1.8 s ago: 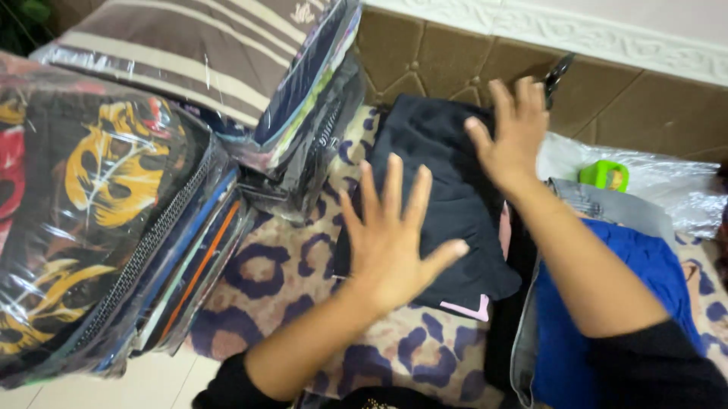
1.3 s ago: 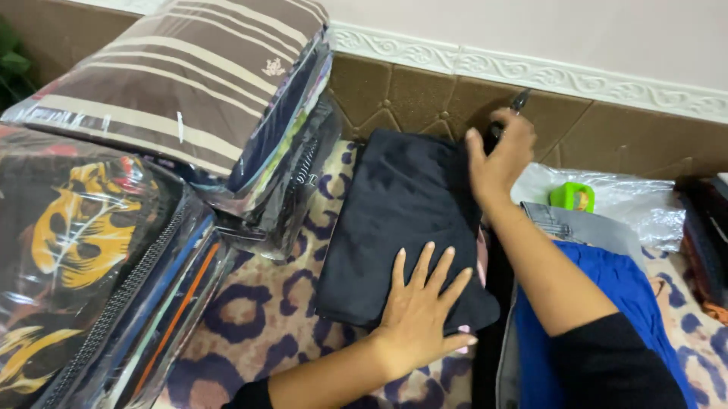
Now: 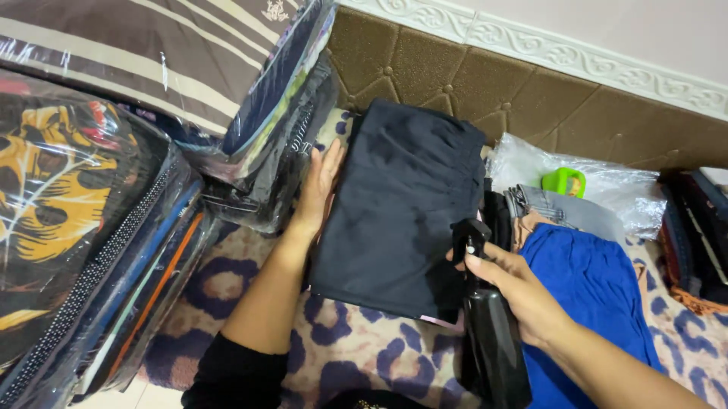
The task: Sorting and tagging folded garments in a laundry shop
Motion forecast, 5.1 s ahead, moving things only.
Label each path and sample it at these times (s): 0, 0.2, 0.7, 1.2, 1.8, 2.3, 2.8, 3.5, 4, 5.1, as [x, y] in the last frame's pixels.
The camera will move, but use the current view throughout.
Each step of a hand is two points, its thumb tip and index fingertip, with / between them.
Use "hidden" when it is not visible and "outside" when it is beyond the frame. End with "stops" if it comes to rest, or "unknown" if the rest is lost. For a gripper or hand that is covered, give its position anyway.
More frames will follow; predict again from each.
black spray bottle: [491, 324] [503, 289] [516, 118] [512, 123] stops
blue folded shorts: [586, 295] [586, 295] [586, 295] [586, 295] [622, 346] [628, 355] [628, 345] [622, 347] [639, 350] [595, 132]
left hand: [314, 153]/[346, 141] [313, 146]/[340, 134] [319, 141]/[345, 130] [353, 169]/[344, 133] [554, 253]/[539, 229] [566, 272]/[582, 254] [559, 273]/[564, 224] [562, 317]/[553, 249] outside [451, 2]/[466, 15]
right hand: [470, 262]/[451, 262] [489, 222]/[480, 218] [526, 93]/[561, 77] [547, 168]/[558, 141] [621, 272]/[629, 251] [617, 291]/[622, 250] [648, 307]/[627, 278] [642, 339]/[635, 323] outside/[631, 363] outside

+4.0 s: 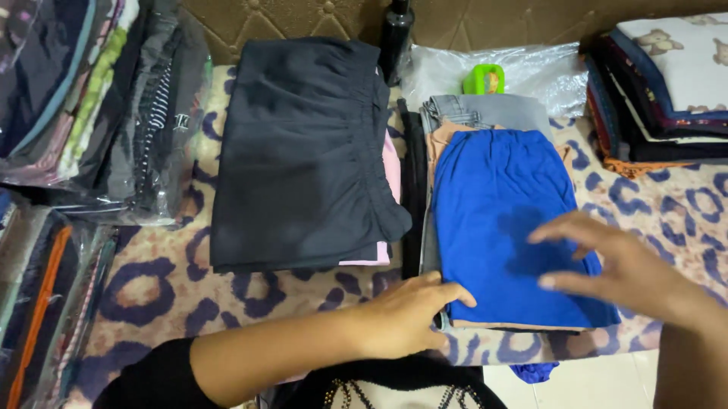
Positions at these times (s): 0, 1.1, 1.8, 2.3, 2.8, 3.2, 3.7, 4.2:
blue folded shorts: [512, 227] outside [298, 154] [300, 162] outside outside [319, 126] [320, 134]
left hand: [439, 344]/[468, 304] outside [203, 226]/[217, 216] [211, 240]/[222, 224] outside outside [220, 179]/[229, 167] [309, 181]/[287, 121]
right hand: [548, 285]/[534, 242] outside [394, 211]/[376, 204] [390, 225]/[372, 220] outside outside [398, 195]/[399, 190] [461, 150]/[455, 137]

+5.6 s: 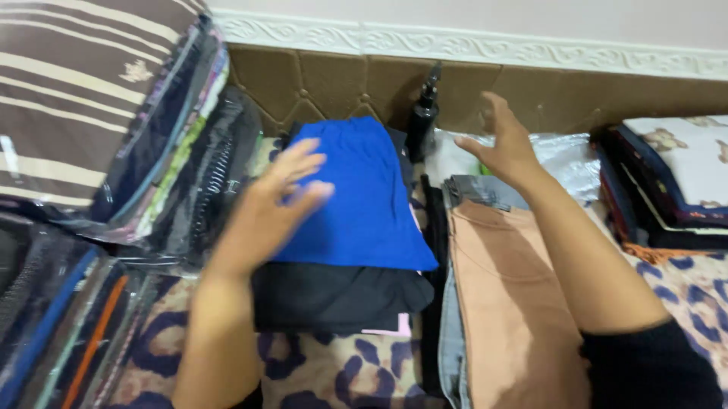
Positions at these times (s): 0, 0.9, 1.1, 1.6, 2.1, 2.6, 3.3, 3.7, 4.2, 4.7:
black spray bottle: [423, 118] [449, 239] [450, 278] [438, 118] [429, 112] stops
peach folded shirt: [518, 307] [518, 307] [518, 307] [518, 307] [518, 307] [548, 308] [551, 313] [552, 308] [550, 309] [570, 189]
left hand: [324, 196]/[314, 148] [232, 182]/[263, 160] [233, 185]/[263, 164] [232, 183]/[263, 162] [253, 191]/[255, 165] [485, 242]/[479, 202] [483, 227]/[488, 222] [482, 227]/[464, 196] [476, 264]/[497, 261] [447, 191]/[484, 139]
right hand: [459, 146]/[484, 95] [411, 180]/[423, 183] [397, 227]/[410, 231] [434, 77]/[453, 69] [445, 133]/[456, 104] [582, 249]/[582, 217] [591, 257]/[592, 240] [621, 236]/[604, 215] [613, 277]/[601, 246] [709, 201]/[714, 133]

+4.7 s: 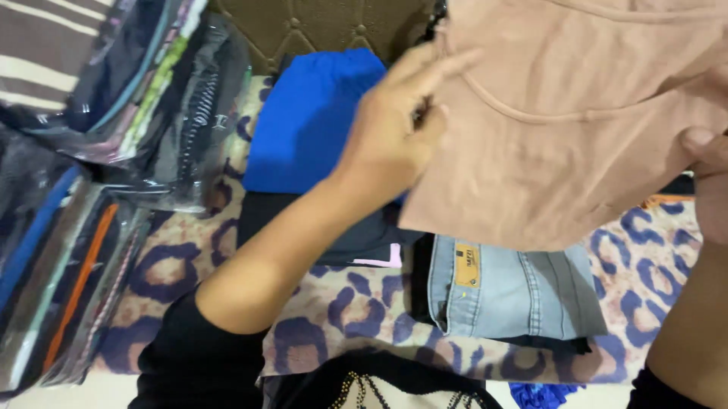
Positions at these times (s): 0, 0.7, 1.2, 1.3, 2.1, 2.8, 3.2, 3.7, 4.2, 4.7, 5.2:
black spray bottle: [426, 61] [426, 61] [426, 61] [426, 61] [426, 61] [426, 61] [426, 61] [426, 61] [426, 61] [430, 64] [419, 267]
peach folded shirt: [557, 125] [330, 180] [328, 181] [326, 182] [319, 171] [324, 182] stops
left hand: [435, 119]/[475, 57] [263, 150]/[270, 124] [254, 157]/[247, 111] [250, 163]/[238, 122] [244, 245]/[244, 209] [314, 105]/[289, 54] [333, 116]/[324, 92] [343, 150]/[331, 107] [289, 131]/[262, 87] [240, 107]/[268, 92] [219, 110]/[247, 87]
right hand: [691, 143]/[705, 75] [385, 141]/[380, 112] [377, 145]/[374, 110] [377, 147]/[373, 112] [373, 244]/[371, 241] [329, 98]/[323, 49] [344, 114]/[345, 87] [345, 115]/[347, 89] [411, 48]/[448, 9] [427, 40]/[465, 12] [386, 242]/[390, 230]

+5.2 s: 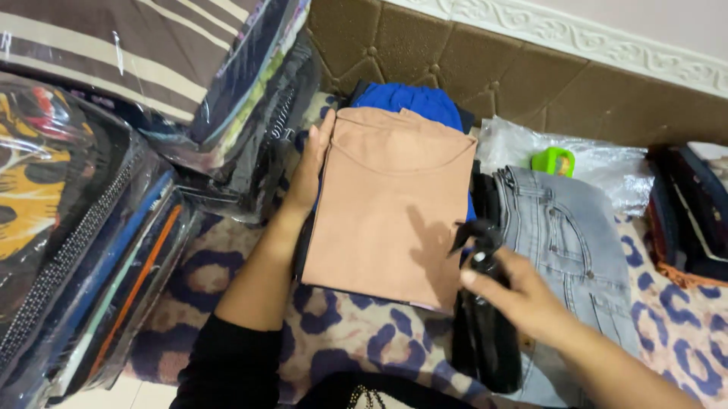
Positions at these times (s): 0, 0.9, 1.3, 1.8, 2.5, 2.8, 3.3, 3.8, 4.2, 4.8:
black spray bottle: [489, 312] [498, 100] [503, 117] [509, 107] stops
light grey folded jeans: [563, 267] [563, 267] [563, 267] [563, 267] [596, 289] [639, 283] [593, 297] [595, 295] [623, 294] [506, 199]
left hand: [316, 128]/[338, 106] [320, 122]/[346, 107] [344, 134]/[354, 116] [538, 218]/[514, 189] [545, 213]/[507, 189] [583, 214]/[569, 199] [537, 239]/[527, 235] [542, 292]/[508, 252] [560, 275]/[541, 244] [414, 170]/[421, 129]
right hand: [463, 283]/[464, 270] [497, 79]/[536, 71] [509, 110]/[543, 83] [600, 203]/[609, 212] [602, 214]/[622, 194] [692, 217]/[702, 186] [641, 235]/[632, 224] [637, 242]/[625, 223] [657, 246]/[656, 215] [594, 122]/[592, 85]

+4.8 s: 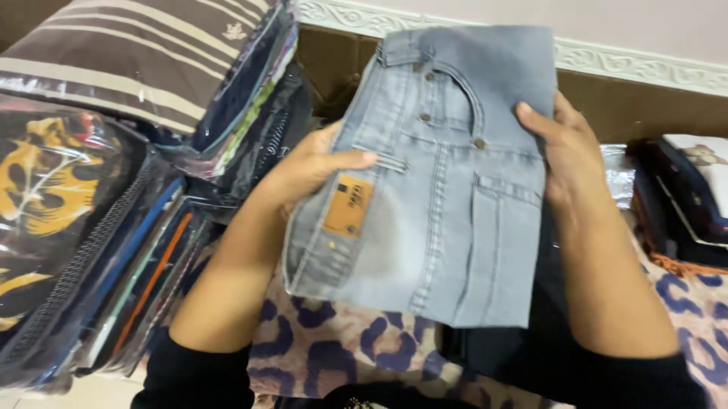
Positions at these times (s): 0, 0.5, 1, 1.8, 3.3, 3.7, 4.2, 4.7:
black spray bottle: [476, 117] [476, 117] [476, 117] hidden [486, 119] [518, 189] [473, 255] [486, 109]
light grey folded jeans: [432, 176] [376, 191] stops
left hand: [366, 163]/[377, 133] [331, 183]/[324, 166] [337, 189]/[329, 164] [392, 176]/[348, 123] [300, 166]/[322, 150] [294, 166]/[318, 150] [287, 165]/[308, 145] [290, 161]/[313, 141]
right hand: [522, 115]/[521, 86] [439, 146]/[446, 140] [441, 146]/[453, 133] [422, 90]/[441, 54] [481, 109]/[526, 93] [513, 168]/[517, 143] [442, 239]/[450, 226] [497, 80]/[516, 77]

